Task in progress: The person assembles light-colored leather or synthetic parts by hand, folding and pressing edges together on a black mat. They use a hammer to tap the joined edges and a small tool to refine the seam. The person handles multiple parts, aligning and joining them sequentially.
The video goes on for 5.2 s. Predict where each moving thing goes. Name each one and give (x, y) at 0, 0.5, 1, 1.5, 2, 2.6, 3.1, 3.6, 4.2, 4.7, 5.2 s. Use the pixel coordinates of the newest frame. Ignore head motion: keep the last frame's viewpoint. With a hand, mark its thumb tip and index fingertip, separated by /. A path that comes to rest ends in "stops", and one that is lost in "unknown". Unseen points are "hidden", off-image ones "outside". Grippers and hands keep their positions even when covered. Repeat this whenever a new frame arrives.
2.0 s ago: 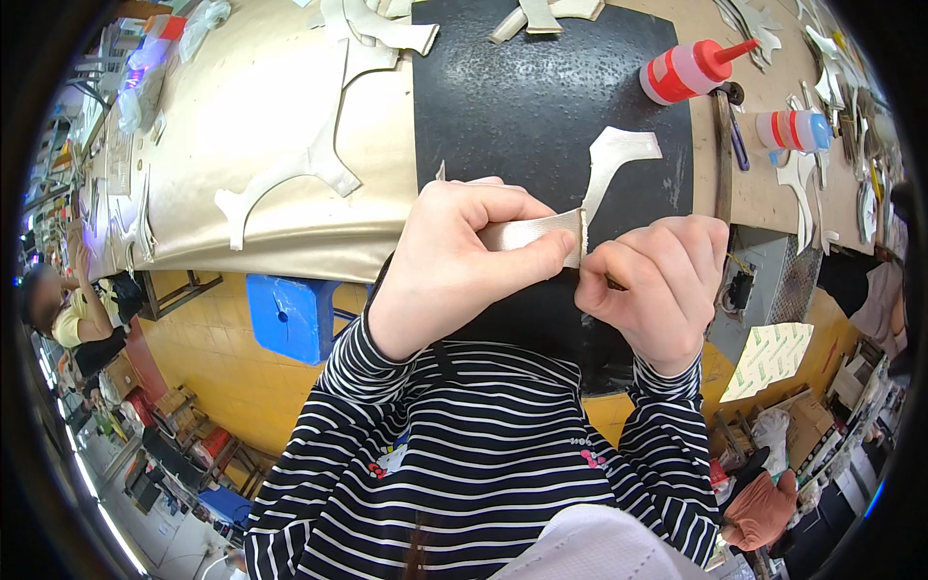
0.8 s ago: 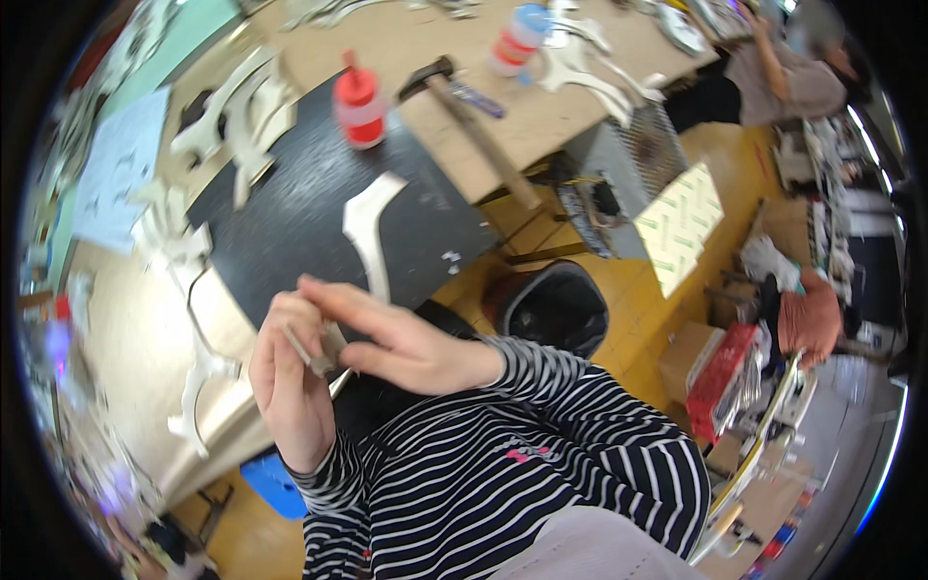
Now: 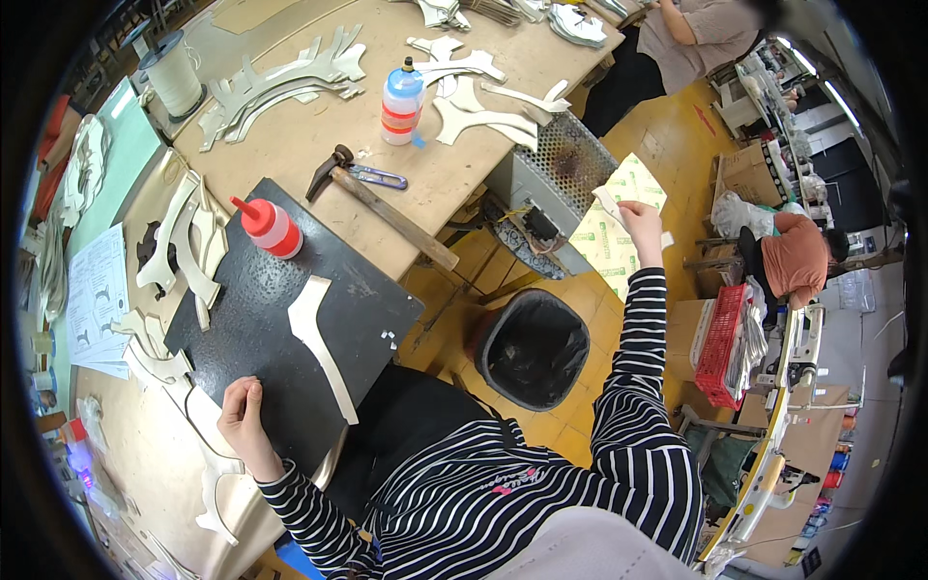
large Y-shaped cream leather piece: (615, 209) (609, 220) (634, 244) stops
left hand: (254, 386)/(253, 383) (254, 384)/(257, 377) (266, 382)/(267, 374) (295, 392)/(286, 376) (300, 419)/(295, 413) (276, 419)/(273, 415) (271, 414)/(266, 414) (238, 440)/(254, 449) (288, 427)/(262, 405) (288, 416)/(275, 396) (281, 415)/(262, 388)
right hand: (621, 207)/(618, 204) (617, 210)/(626, 211) (423, 300)/(431, 293) (346, 389)/(332, 378) (330, 433)/(307, 418) (318, 449)/(285, 424) (315, 456)/(278, 419) (456, 235)/(429, 260) (467, 241)/(455, 268) (464, 245)/(467, 293) (428, 279)/(434, 310)

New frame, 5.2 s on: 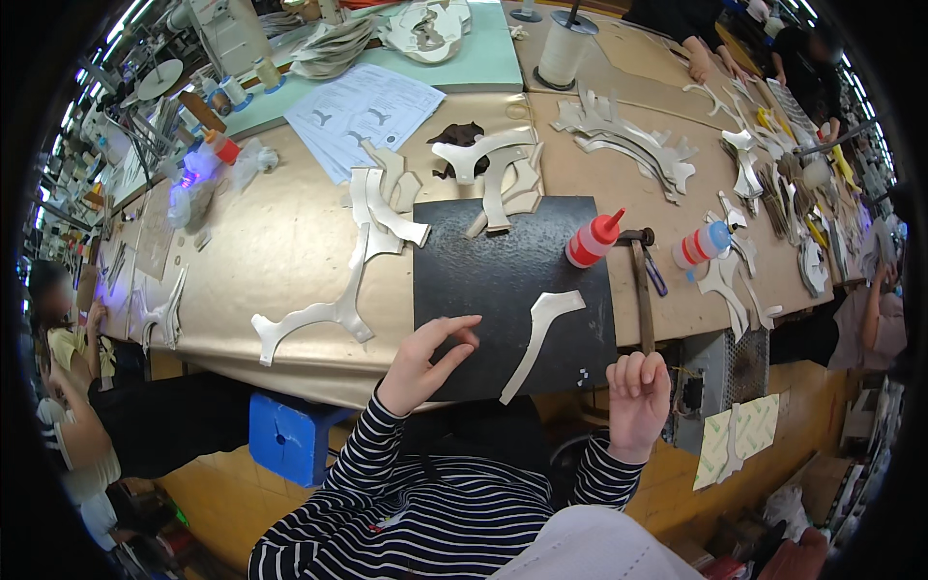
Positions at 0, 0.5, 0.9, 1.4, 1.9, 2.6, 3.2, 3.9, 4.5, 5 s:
large Y-shaped cream leather piece: (731, 455) (731, 455) (733, 460) (729, 430) (734, 426) (749, 406) (528, 333) (525, 358) (428, 327) (479, 319)
small curved cream leather piece with a thin tail: (545, 312) (545, 312) (545, 312) (545, 312) (545, 312) (540, 314) (394, 321) (633, 351) (603, 350) (567, 335)
left hand: (466, 344)/(478, 316) (427, 314)/(437, 297) (429, 297)/(439, 281) (450, 325)/(461, 308) (499, 362)/(505, 339) (496, 358)/(492, 347) (373, 410)/(375, 392) (505, 350)/(485, 344) (418, 356)/(436, 320) (445, 315)/(465, 323)
right hand: (667, 364)/(647, 384) (665, 366)/(660, 369) (730, 420)/(736, 418) (724, 430)/(738, 424) (731, 432)/(743, 423) (753, 403)/(758, 399) (438, 421)/(428, 380) (629, 357)/(633, 334) (606, 353)/(606, 343) (573, 340)/(576, 329)

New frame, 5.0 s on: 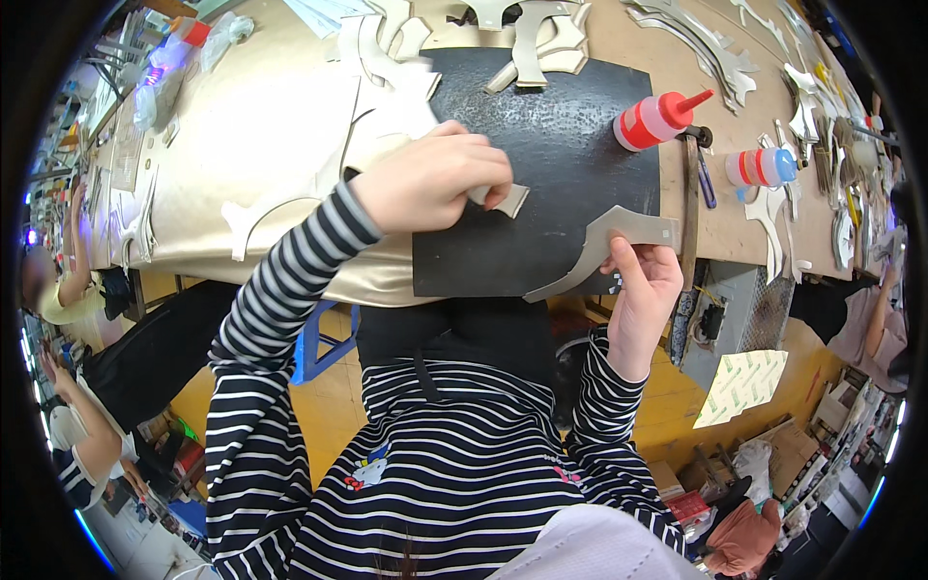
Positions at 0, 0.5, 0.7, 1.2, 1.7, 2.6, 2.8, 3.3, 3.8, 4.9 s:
large Y-shaped cream leather piece: (497, 196) (450, 99) (450, 99) (447, 109) (511, 171) (512, 172) (512, 172) (456, 117) (439, 107) (435, 103)
small curved cream leather piece with a thin tail: (609, 232) (562, 278) (560, 261) (557, 209) (553, 199) (550, 197) stops
left hand: (454, 188)/(479, 199) (537, 298)/(544, 278) (469, 330)/(507, 319) (521, 188)/(530, 172) (530, 182)/(535, 166) unknown
right hand: (616, 240)/(619, 226) (557, 291)/(574, 271) (570, 270)/(585, 257) (566, 214)/(579, 198) (565, 199)/(577, 186) (564, 197)/(575, 185) (563, 198)/(575, 185) (562, 202)/(574, 191) (561, 201)/(572, 189) (560, 186)/(566, 181)

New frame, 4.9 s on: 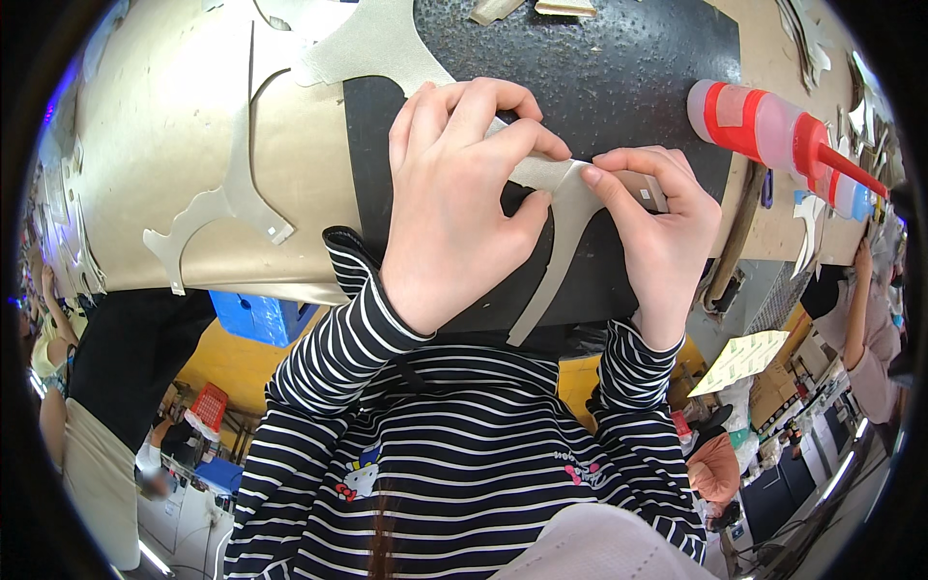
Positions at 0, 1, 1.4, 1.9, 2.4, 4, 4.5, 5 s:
hammer with wooden handle: (738, 232) (738, 232) (792, 274) (756, 319) (668, 250) (686, 296) (621, 241) (695, 239)
left hand: (528, 190)/(552, 156) (504, 218)/(538, 198) (517, 169)/(543, 150) (519, 171)/(530, 159) (521, 171)/(529, 160) (512, 165)/(516, 139) (508, 154)/(513, 129) (532, 180)/(563, 130)
right hand: (593, 174)/(602, 166) (757, 190)/(772, 188) (781, 264)/(776, 235) (700, 301)/(735, 257) (683, 294)/(701, 240) (653, 310)/(680, 269) (646, 294)/(655, 250) (686, 260)/(706, 225)

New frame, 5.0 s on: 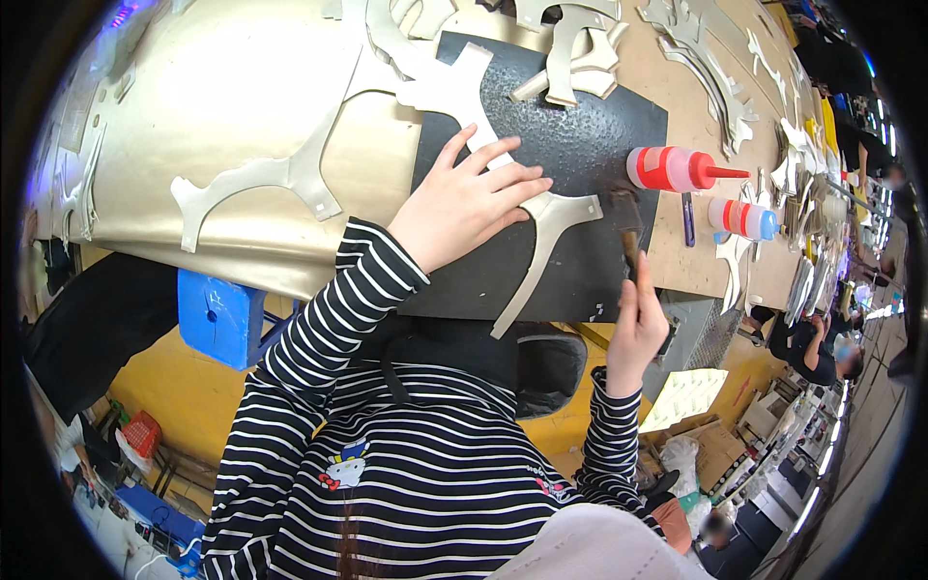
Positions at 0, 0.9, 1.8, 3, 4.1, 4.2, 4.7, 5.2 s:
large Y-shaped cream leather piece: (454, 90) (492, 304) (516, 309) (494, 321) (518, 304) (518, 305) (503, 326) (499, 319)
small curved cream leather piece with a thin tail: (557, 215) (558, 304) (552, 332) (539, 291) (551, 341) (550, 334) (541, 315) (531, 312)
hammer with wooden handle: (632, 258) (660, 282) stops
left hand: (518, 213)/(544, 178) (544, 359)/(535, 344) (558, 345)/(543, 331) (510, 307)/(497, 315) (533, 343)/(535, 310) (530, 343)/(536, 298) (530, 327)/(528, 290) (519, 329)/(522, 281)
right hand: (627, 285)/(641, 256) (578, 309)/(538, 313) (556, 299)/(524, 324) (547, 300)/(518, 295) (544, 293)/(500, 319) (550, 294)/(515, 301) (538, 326)/(534, 305) (529, 324)/(531, 302)

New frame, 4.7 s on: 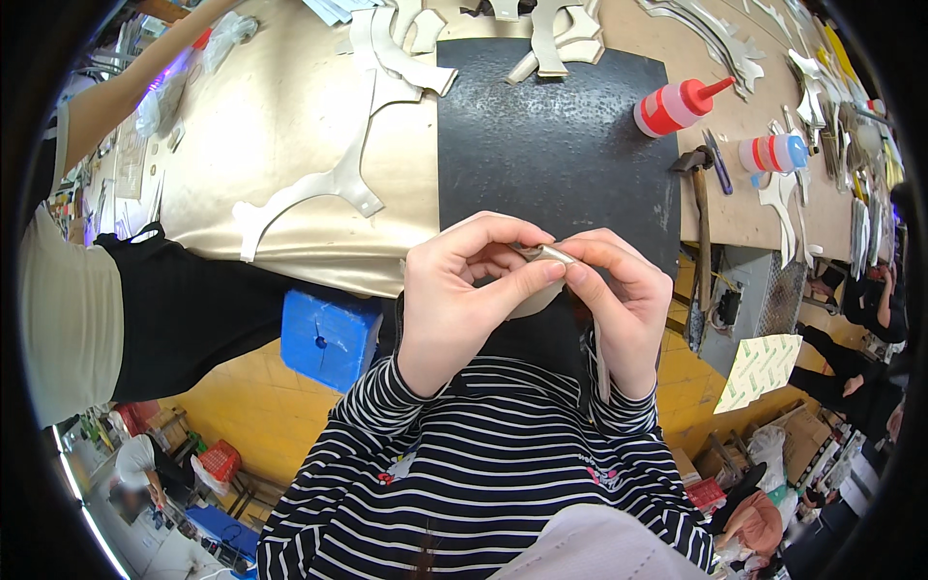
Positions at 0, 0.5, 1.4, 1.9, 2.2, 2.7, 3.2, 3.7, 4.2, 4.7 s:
large Y-shaped cream leather piece: (536, 283) (533, 278) (282, 231) (247, 192) (276, 196) (204, 142) (252, 226) (377, 189) (356, 178) (359, 170)
small curved cream leather piece with a thin tail: (566, 261) (557, 261) (305, 177) (339, 181) (369, 168) (181, 216) (339, 190) (272, 203) (265, 222) (262, 222)
left hand: (552, 270)/(545, 234) (544, 275)/(538, 228) (283, 200)/(282, 179) (314, 182)/(321, 163) (349, 187)/(347, 158) (223, 185)/(210, 171) (322, 203)/(318, 191) (264, 209)/(270, 204) (295, 227)/(305, 210) (280, 226)/(251, 228)
right hand: (560, 268)/(555, 250) (554, 270)/(553, 249) (546, 228)/(546, 212) (543, 223)/(545, 208) (541, 219)/(545, 207) (542, 210)/(545, 206) stops

